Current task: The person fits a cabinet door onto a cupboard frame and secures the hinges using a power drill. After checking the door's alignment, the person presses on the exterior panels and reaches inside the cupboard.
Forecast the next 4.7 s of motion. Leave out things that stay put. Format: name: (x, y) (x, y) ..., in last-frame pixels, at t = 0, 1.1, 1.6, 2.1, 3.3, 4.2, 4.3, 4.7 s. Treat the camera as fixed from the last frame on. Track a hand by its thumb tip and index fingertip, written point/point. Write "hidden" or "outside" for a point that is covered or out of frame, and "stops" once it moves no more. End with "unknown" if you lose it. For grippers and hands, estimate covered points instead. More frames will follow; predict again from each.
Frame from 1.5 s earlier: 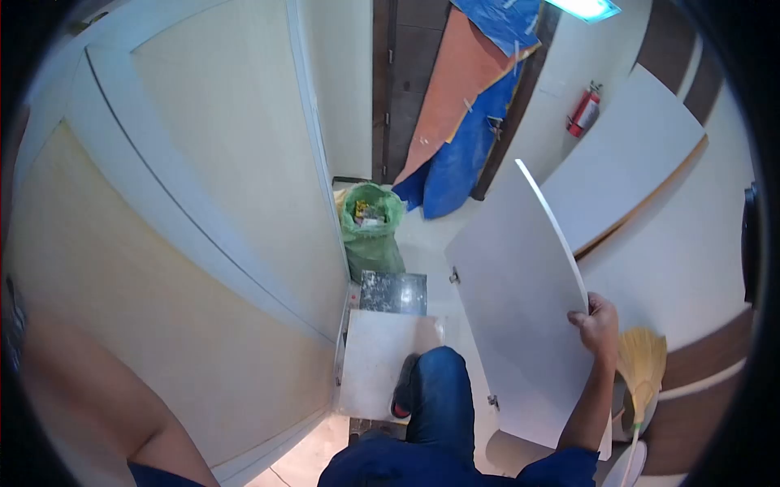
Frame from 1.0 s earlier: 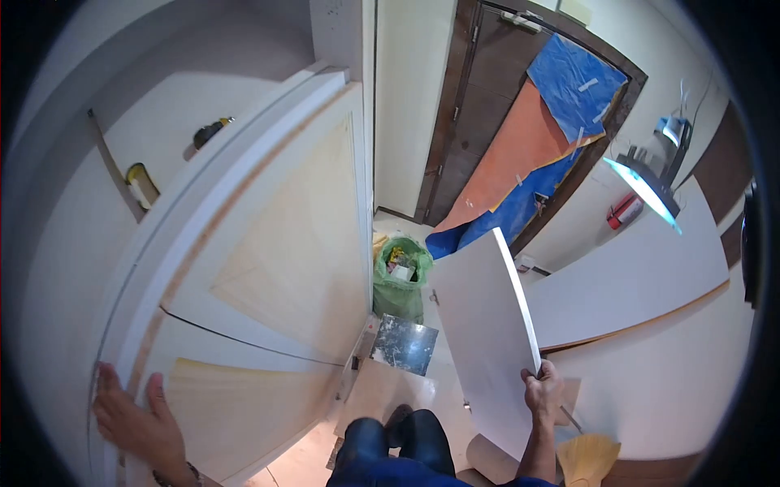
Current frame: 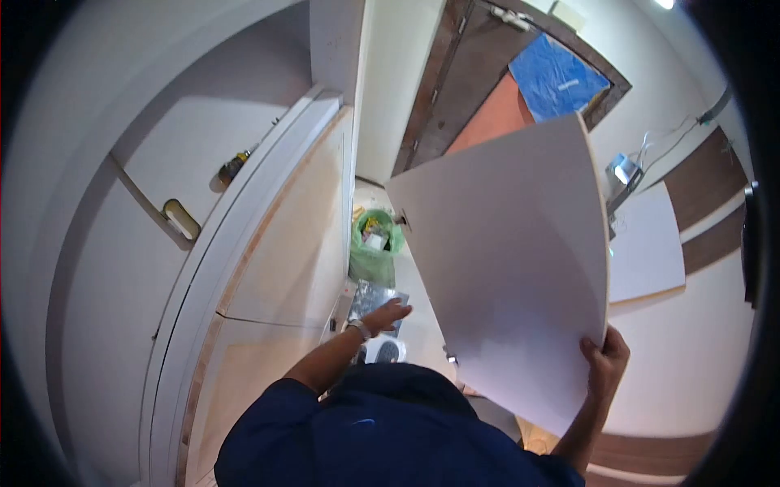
white cabinet door with hinges: (509, 262) (611, 127) (583, 65) (566, 40) (555, 13) (437, 75) (425, 87) (373, 114)
left hand: (407, 307)/(404, 299) (469, 31)/(424, 42) outside outside (266, 54)/(241, 26) (61, 339)/(39, 358) (59, 336)/(42, 356) (63, 354)/(48, 371)
right hand: (585, 342)/(592, 325) (700, 284)/(699, 269) (710, 244)/(705, 232) (680, 201)/(674, 187) (662, 114)/(654, 118) (337, 146)/(321, 119) (314, 154)/(299, 128) (278, 168)/(266, 140)

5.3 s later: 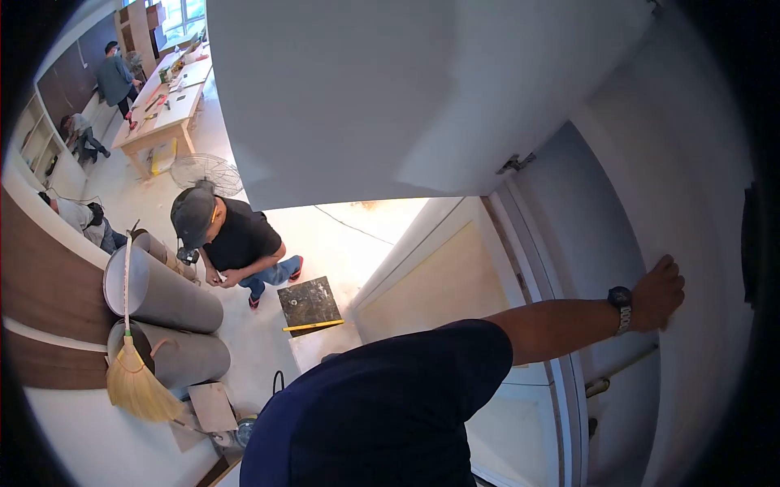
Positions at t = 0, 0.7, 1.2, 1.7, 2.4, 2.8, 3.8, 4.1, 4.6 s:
left hand: (662, 327)/(670, 300) (666, 322)/(674, 297) (670, 317)/(683, 294) (669, 321)/(681, 291) (679, 339)/(688, 319) (600, 451)/(598, 453) (601, 435)/(599, 436) (599, 439)/(599, 436) (595, 438)/(598, 433)
right hand: (587, 460)/(598, 462) outside unknown

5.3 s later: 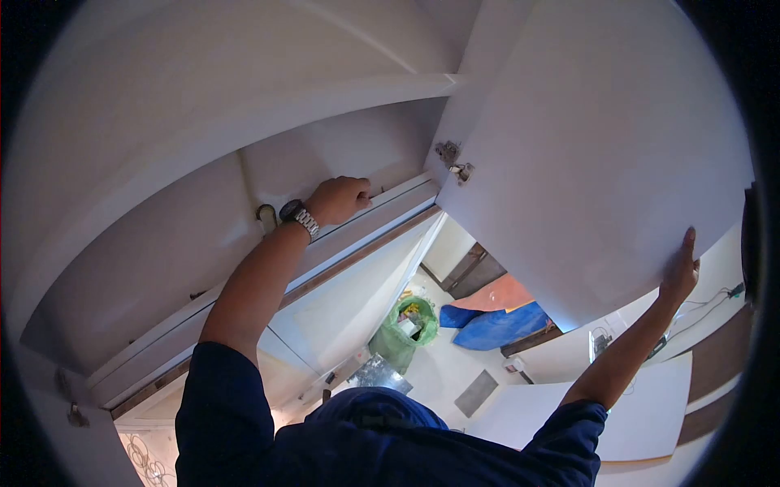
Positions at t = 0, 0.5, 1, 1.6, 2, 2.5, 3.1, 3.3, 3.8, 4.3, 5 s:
white cabinet door with hinges: (603, 152) (604, 143) (597, 142) (591, 154) (592, 154) (592, 155) (612, 148) (615, 141) (617, 137) (621, 135) (622, 134)
yellow and black screwdriver: (364, 198) (363, 198) (330, 209) (282, 227) (283, 228) (284, 228) (291, 223) (298, 211) (429, 32) outside (503, 11)
left hand: (370, 204)/(360, 200) (366, 202)/(353, 199) (337, 199)/(323, 196) (290, 191)/(281, 195) (290, 191)/(281, 194) (293, 199)/(283, 198) (293, 232)/(289, 218) (299, 222)/(300, 204) (439, 46)/(430, 19) outside (516, 18)/(500, 16)

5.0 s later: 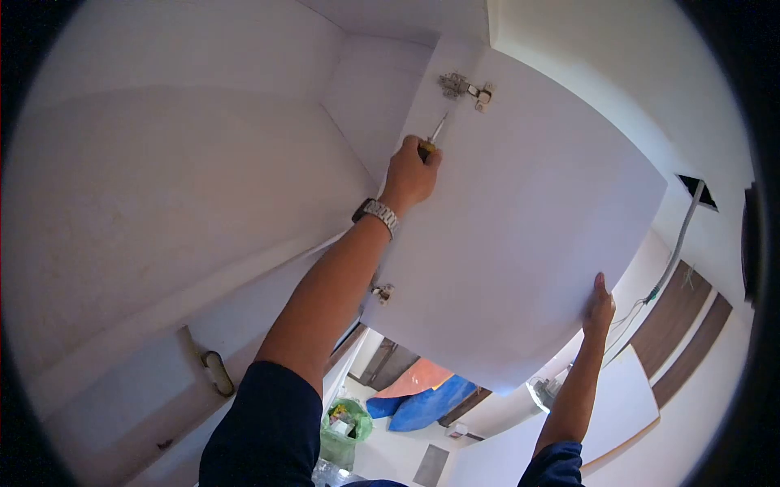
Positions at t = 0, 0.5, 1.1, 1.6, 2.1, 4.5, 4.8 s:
white cabinet door with hinges: (522, 225) (517, 234) (501, 244) (502, 241) (514, 233) (499, 247) (495, 254)
yellow and black screwdriver: (428, 147) (411, 180) (345, 300) (348, 296) (392, 264) hidden (308, 310)
left hand: (438, 153)/(421, 149) (418, 192)/(404, 191) (355, 304)/(353, 304) (355, 294)/(357, 301) (410, 271)/(392, 272) (471, 158)/(454, 161) (347, 330)/(324, 333)
right hand: (600, 275)/(594, 280) (602, 276)/(595, 291) (606, 274)/(596, 276) (609, 271)/(601, 273) (609, 267)/(605, 271) (444, 349)/(443, 340) (444, 351)/(442, 340)

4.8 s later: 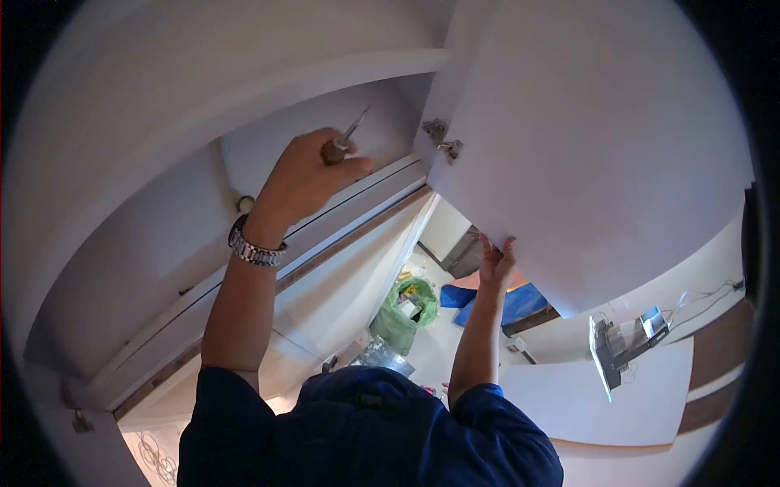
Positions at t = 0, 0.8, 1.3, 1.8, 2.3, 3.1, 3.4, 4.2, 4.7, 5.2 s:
white cabinet door with hinges: (591, 140) (587, 136) (580, 140) (561, 148) (529, 135) (565, 176) (568, 227) (534, 192) (566, 222) (544, 233)
yellow and black screwdriver: (338, 146) (302, 205) (290, 210) (279, 214) stops
left hand: (367, 164)/(343, 168) (289, 216)/(284, 214) (294, 212)/(290, 208) (334, 183)/(325, 178) (337, 205)/(320, 194) (306, 306)/(309, 302) (326, 331)/(328, 328) (370, 274)/(379, 263) (350, 248)/(349, 241) (400, 379)/(405, 344)
right hand: (512, 239)/(515, 227) (516, 238)/(515, 225) (516, 234)/(513, 220) (514, 227)/(513, 214) (521, 225)/(509, 211) (505, 227)/(504, 216) (499, 218)/(502, 209) (502, 222)/(505, 213) (509, 228)/(511, 217) (513, 231)/(510, 220)

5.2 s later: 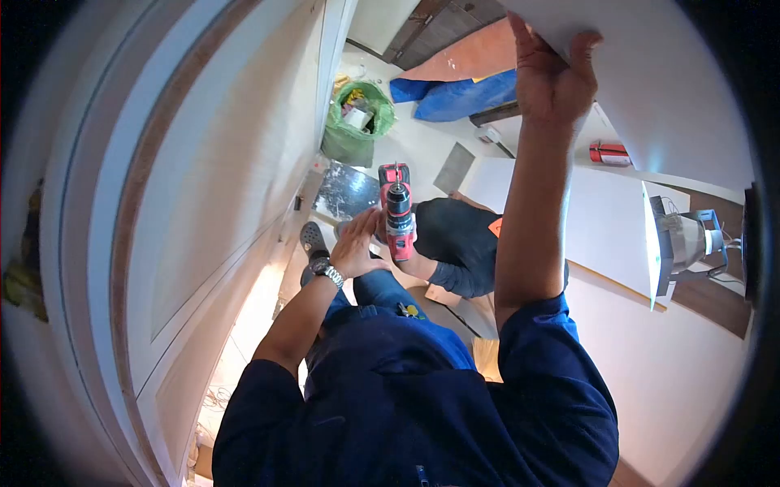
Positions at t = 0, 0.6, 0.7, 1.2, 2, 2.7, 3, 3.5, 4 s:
white cabinet door with hinges: (664, 79) (650, 75) (659, 73) (663, 80) (658, 69) (649, 52) hidden hidden hidden
red cordless drill: (397, 217) (399, 216) (400, 215) (395, 217) (422, 205) (402, 225) (389, 225) (352, 333) (167, 453)
left hand: (386, 264)/(377, 210) (405, 256)/(385, 209) (407, 256)/(384, 209) (408, 259)/(383, 212) (360, 259)/(316, 222) (401, 228)/(394, 203) (399, 242)/(392, 225) (383, 326)/(374, 314) (298, 451)/(238, 462)
right hand: (594, 40)/(578, 14) (613, 47)/(594, 17) (619, 51)/(603, 21) (632, 66)/(617, 36) (615, 56)/(595, 25) (607, 53)/(595, 25) (602, 51)/(589, 28) (600, 54)/(583, 24) (593, 59)/(586, 29)

